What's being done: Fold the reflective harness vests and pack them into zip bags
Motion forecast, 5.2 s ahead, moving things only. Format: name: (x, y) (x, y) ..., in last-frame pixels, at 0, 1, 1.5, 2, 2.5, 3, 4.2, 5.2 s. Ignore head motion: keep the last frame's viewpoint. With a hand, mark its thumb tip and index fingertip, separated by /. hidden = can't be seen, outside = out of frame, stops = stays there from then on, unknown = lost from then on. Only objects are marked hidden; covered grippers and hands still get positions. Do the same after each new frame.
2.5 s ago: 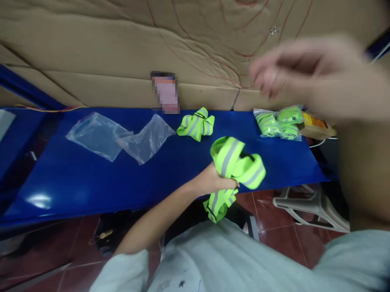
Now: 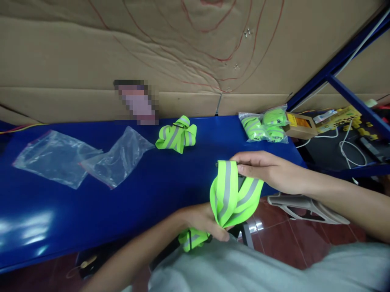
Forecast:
neon green reflective harness vest: (230, 199) (228, 174) (225, 168) (226, 171) (234, 188) (238, 183) (239, 185) (230, 169)
left hand: (227, 245)/(222, 230) (241, 185)/(243, 172) (253, 192)/(253, 175) (257, 179)/(253, 190) (249, 210)/(249, 220) (220, 202)/(226, 142) (247, 207)/(253, 194) (243, 177)/(239, 156)
right hand: (229, 175)/(230, 175) (238, 149)/(219, 139) (231, 133)/(226, 127) (232, 149)/(222, 138) (235, 165)/(225, 164) (239, 160)/(229, 158) (243, 164)/(234, 158) (233, 135)/(225, 141)

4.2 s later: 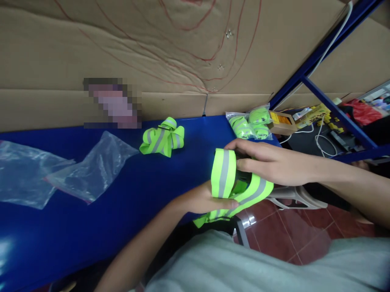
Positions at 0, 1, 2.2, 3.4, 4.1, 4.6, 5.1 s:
neon green reflective harness vest: (230, 185) (220, 170) (226, 186) (216, 189) (214, 187) (204, 202) (211, 193)
left hand: (239, 206)/(244, 192) (233, 178)/(228, 156) (240, 204)/(241, 202) (229, 195)/(228, 194) (227, 189)/(225, 182) (220, 193)/(219, 181) (226, 190)/(223, 182)
right hand: (233, 164)/(224, 159) (221, 137)/(214, 143) (220, 166)/(219, 170) (216, 175)/(223, 184) (215, 162)/(211, 156) (203, 197)/(203, 168) (211, 172)/(215, 178)

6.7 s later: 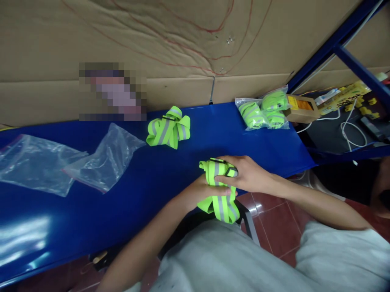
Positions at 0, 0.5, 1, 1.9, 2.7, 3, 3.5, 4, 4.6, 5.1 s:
neon green reflective harness vest: (219, 188) (216, 183) (225, 172) (221, 159) (216, 159) (226, 171) (216, 178) (216, 174) (211, 176) (208, 198)
left hand: (233, 195)/(231, 184) (230, 186)/(226, 178) (230, 196)/(229, 174) (209, 168)/(196, 173) (233, 178)/(227, 156) (238, 187)/(236, 164) (229, 181)/(225, 175) (228, 195)/(222, 188) (212, 202)/(210, 192) (202, 229)/(206, 180)
right hand: (215, 177)/(213, 163) (214, 171)/(212, 161) (228, 160)/(220, 158) (226, 156)/(223, 141) (217, 154)/(224, 151) (223, 150)/(215, 149) (218, 168)/(210, 156) (213, 171)/(212, 168) (211, 160)/(200, 170) (209, 169)/(193, 183)

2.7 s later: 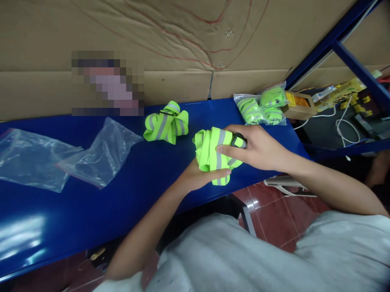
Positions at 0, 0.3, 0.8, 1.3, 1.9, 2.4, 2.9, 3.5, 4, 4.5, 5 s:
neon green reflective harness vest: (215, 154) (225, 165) (215, 173) (216, 169) (210, 171) (207, 193) (186, 181) (167, 190) (204, 167) (203, 176) (201, 189)
clear plastic zip bag: (101, 154) (101, 154) (101, 154) (101, 154) (101, 154) (101, 154) (101, 154) (101, 154) (100, 154) (151, 180) (175, 194)
left hand: (232, 173)/(226, 152) (237, 181)/(235, 160) (228, 175)/(225, 170) (227, 190)/(220, 184) (211, 197)/(210, 187) (201, 223)/(205, 175) (198, 201)/(175, 168) (149, 203)/(155, 177) (84, 184)/(75, 184) (135, 215)/(144, 207) (184, 208)/(182, 191)
right hand: (216, 149)/(223, 146) (223, 144)/(214, 144) (217, 162)/(209, 152) (212, 166)/(211, 164) (211, 155)/(199, 166) (208, 165)/(192, 179) (194, 172)/(193, 176) (165, 203)/(167, 181) (199, 176)/(204, 160) unknown

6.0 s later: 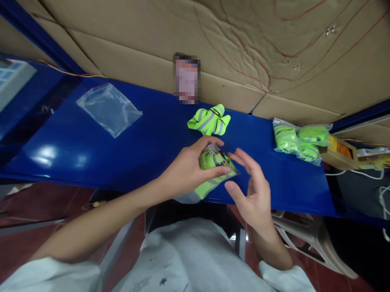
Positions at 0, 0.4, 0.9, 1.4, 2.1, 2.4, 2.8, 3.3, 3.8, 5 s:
neon green reflective harness vest: (213, 170) (205, 172) (195, 167) (190, 162) (199, 175) (199, 178) (215, 139) (208, 170) (210, 163) (207, 153)
clear plastic zip bag: (210, 173) (210, 169) (208, 166) (202, 167) (202, 179) (201, 180) (215, 146) (212, 169) (212, 163) (208, 154)
left hand: (231, 170)/(224, 146) (230, 172)/(222, 145) (233, 171)/(224, 139) (227, 170)/(217, 132) (203, 157)/(206, 144) (203, 166)/(208, 154) (213, 145)/(211, 129) (211, 176)/(218, 161) (212, 167)/(216, 158) (207, 143)/(208, 145)
right hand: (222, 189)/(232, 154) (224, 192)/(224, 152) (228, 203)/(213, 134) (217, 190)/(199, 137) (210, 171)/(206, 153) (212, 188)/(200, 166) (230, 148)/(228, 138) (222, 164)/(219, 163) (220, 153)/(218, 158) (224, 147)/(225, 150)

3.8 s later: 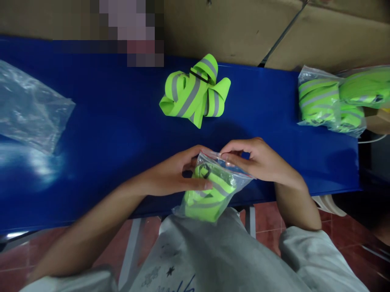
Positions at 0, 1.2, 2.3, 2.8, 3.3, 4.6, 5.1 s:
neon green reflective harness vest: (208, 193) (206, 175) (204, 182) (203, 156) (305, 92) (322, 99) (319, 103)
clear plastic zip bag: (211, 188) (208, 171) (204, 180) (205, 152) (311, 83) (323, 95) (319, 101)
clear plastic zip bag: (32, 107) (32, 107) (32, 107) (32, 107) (32, 107) (24, 117) (167, 160)
left hand: (213, 185)/(217, 160) (198, 142)/(202, 140) (201, 150)/(210, 149) (183, 131)/(189, 115) (160, 112)/(165, 103) (14, 173)/(20, 167) (116, 199)/(131, 188)
right hand: (222, 156)/(219, 160) (227, 143)/(229, 145) (220, 153)/(217, 152) (221, 163)/(207, 134) (338, 96)/(347, 78) (290, 103)/(286, 88) (204, 169)/(198, 161)

